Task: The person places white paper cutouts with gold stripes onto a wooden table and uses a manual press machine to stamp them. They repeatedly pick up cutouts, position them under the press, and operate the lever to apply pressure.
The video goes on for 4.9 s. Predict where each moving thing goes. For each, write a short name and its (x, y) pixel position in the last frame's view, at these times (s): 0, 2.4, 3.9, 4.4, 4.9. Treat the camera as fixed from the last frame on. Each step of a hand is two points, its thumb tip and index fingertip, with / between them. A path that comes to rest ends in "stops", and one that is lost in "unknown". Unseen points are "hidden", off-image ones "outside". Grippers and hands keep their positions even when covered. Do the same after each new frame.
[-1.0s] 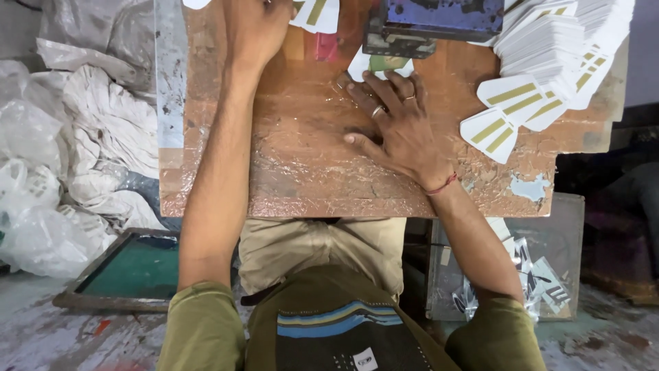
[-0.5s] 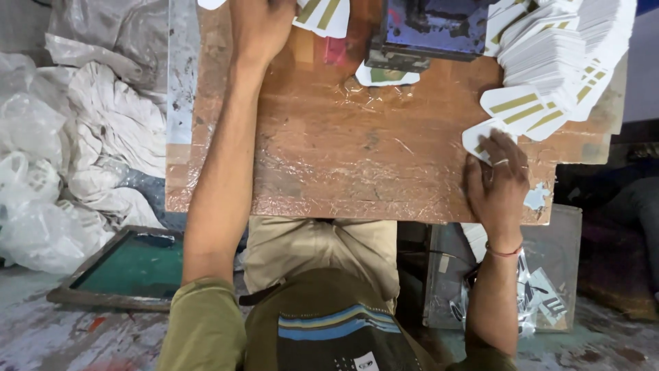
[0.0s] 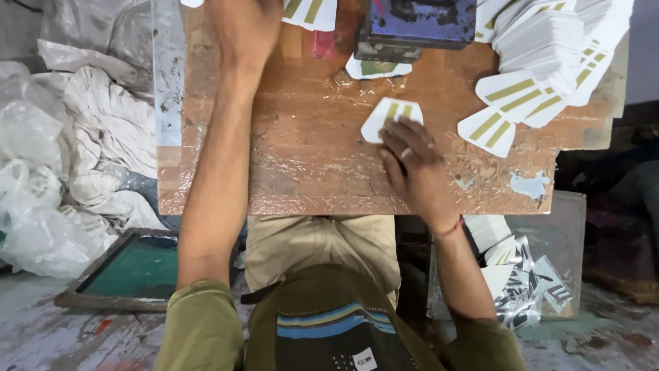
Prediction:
white cutout with gold stripes: (391, 121) (307, 7) (307, 7) (307, 7) hidden
white cutout with gold stripes: (487, 131) (403, 105) (374, 66) stops
white cutout with gold stripes: (510, 96) (510, 96) (510, 96) (480, 124) (387, 120)
left hand: outside (315, 6)/outside unknown
right hand: (382, 152)/(383, 134) (388, 154)/(390, 127) (392, 165)/(401, 124) (473, 137)/(484, 113) (385, 152)/(385, 126)

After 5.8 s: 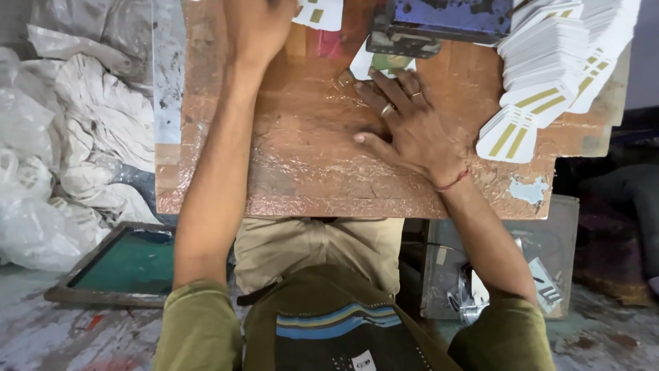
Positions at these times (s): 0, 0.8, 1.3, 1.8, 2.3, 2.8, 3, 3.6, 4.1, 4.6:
white cutout with gold stripes: (507, 140) (481, 112) (391, 127) (383, 58) stops
right hand: (355, 142)/(362, 90) (483, 132)/(484, 121) (363, 203)/(377, 152) (355, 140)/(361, 81) (352, 131)/(359, 95) (352, 134)/(353, 128) (359, 133)/(359, 128) (368, 139)/(359, 130) (446, 136)/(453, 124) (480, 144)/(481, 133)

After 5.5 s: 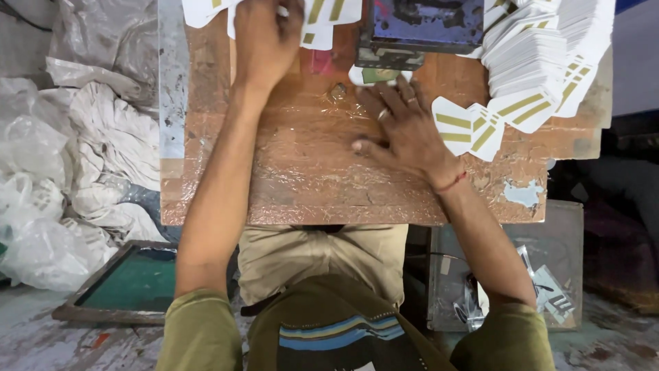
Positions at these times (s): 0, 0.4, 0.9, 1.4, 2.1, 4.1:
white cutout with gold stripes: (453, 126) (453, 126) (453, 126) (453, 126) (382, 131) (369, 83)
white cutout with gold stripes: (487, 133) (487, 133) (487, 133) (487, 133) (487, 133) (370, 137)
left hand: (296, 11)/(300, 8) outside/(274, 6) outside/(276, 7) outside/(271, 7) (294, 15)/(295, 13) (309, 33)/(308, 22)
right hand: (355, 145)/(364, 90) (356, 179)/(356, 129) (338, 151)/(346, 101) (378, 159)/(387, 118) (392, 157)/(390, 144) (376, 166)/(376, 147)

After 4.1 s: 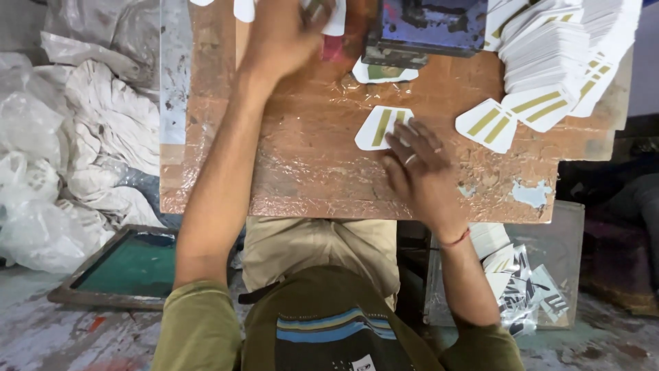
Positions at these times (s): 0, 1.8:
white cutout with gold stripes: (384, 128) (390, 71)
white cutout with gold stripes: (486, 125) (399, 122)
left hand: (325, 14)/(324, 2) outside
right hand: (387, 159)/(388, 139) (399, 158)/(402, 138)

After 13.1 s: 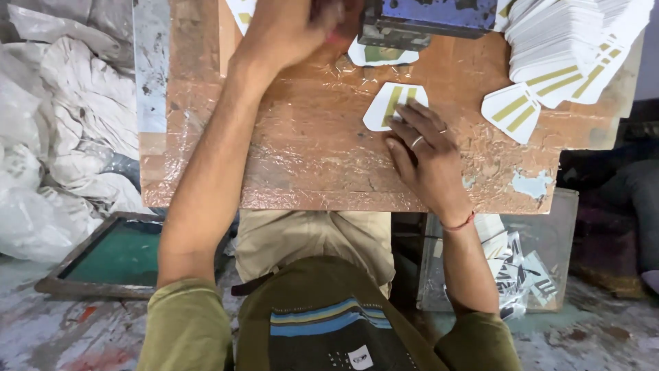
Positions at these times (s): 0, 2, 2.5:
white cutout with gold stripes: (395, 107) (381, 56) (357, 4)
white cutout with gold stripes: (512, 112) (390, 116) (432, 45)
right hand: (388, 143)/(392, 124) (378, 160)/(385, 138) (379, 114)/(400, 58)

